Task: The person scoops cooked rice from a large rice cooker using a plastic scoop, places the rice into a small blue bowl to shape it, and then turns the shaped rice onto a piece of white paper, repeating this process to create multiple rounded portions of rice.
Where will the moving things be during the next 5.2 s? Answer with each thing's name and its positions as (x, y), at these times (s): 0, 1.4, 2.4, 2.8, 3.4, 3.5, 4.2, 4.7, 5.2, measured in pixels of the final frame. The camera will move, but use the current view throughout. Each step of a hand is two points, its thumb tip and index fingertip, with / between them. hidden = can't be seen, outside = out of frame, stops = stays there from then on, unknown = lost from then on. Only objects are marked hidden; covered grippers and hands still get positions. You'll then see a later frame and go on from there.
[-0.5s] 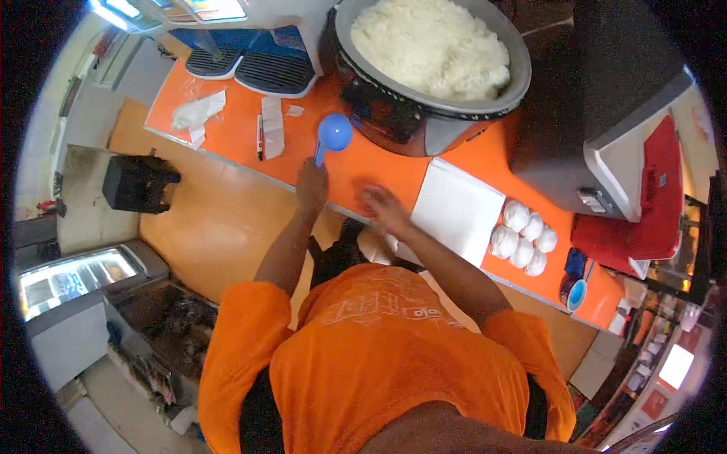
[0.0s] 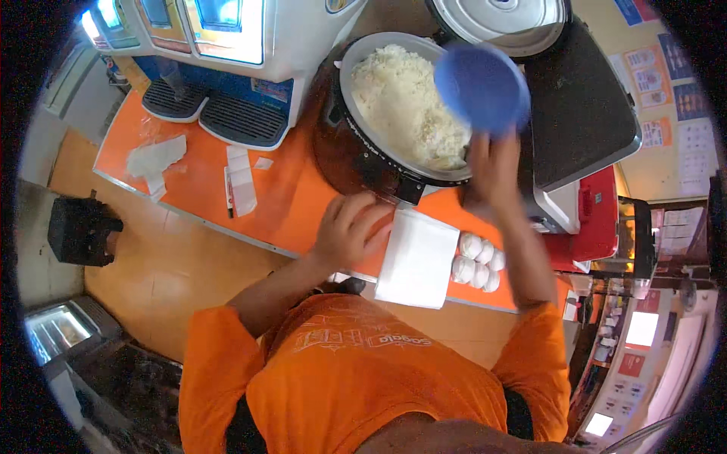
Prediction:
blue plastic scoop: (483, 93) (411, 123) (414, 125) (419, 125) (419, 107) (415, 117) (411, 134) (423, 125) (492, 220)
rounded portion of rice: hidden (405, 147) (404, 142) (407, 147) (412, 125) (413, 138) (409, 153) (414, 120) (495, 208)
left hand: (386, 225)/(382, 204) (395, 208)/(398, 190) (393, 209)/(396, 192) (394, 210)/(398, 191) (392, 213)/(399, 196) (387, 214)/(397, 196) (392, 211)/(397, 192) (393, 212)/(397, 195) (370, 217)/(374, 205)
right hand: (479, 118)/(477, 115) (441, 126)/(445, 114) (437, 134)/(441, 126) (443, 129)/(442, 122) (439, 114)/(437, 105) (442, 122)/(443, 113) (436, 140)/(437, 133) (442, 132)/(436, 146) (496, 238)/(492, 253)

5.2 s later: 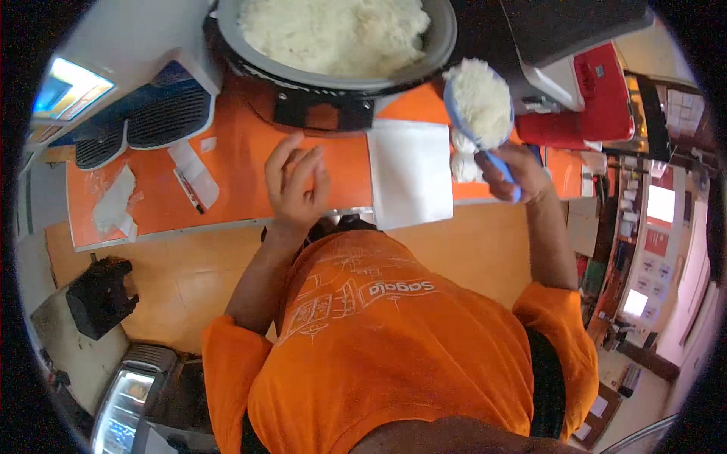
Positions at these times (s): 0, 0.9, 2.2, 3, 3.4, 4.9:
blue plastic scoop: (480, 117) (428, 180) (421, 178) (287, 189) (251, 149) (266, 156)
rounded portion of rice: (480, 101) hidden hidden (407, 168) (407, 168) hidden
white wrapping paper sheet: (411, 174) (411, 174) (411, 174) (411, 174) (411, 174) (406, 193)
left hand: (327, 161)/(323, 146) (389, 195)/(381, 153) (389, 200)/(382, 151) (314, 208)/(304, 200) (273, 176)/(260, 173) (382, 174)/(374, 178)
right hand: (491, 138)/(491, 158) (442, 183)/(433, 165) (418, 183)/(428, 169) (410, 220)/(414, 202) (429, 208)/(430, 206) (440, 175)/(435, 177)

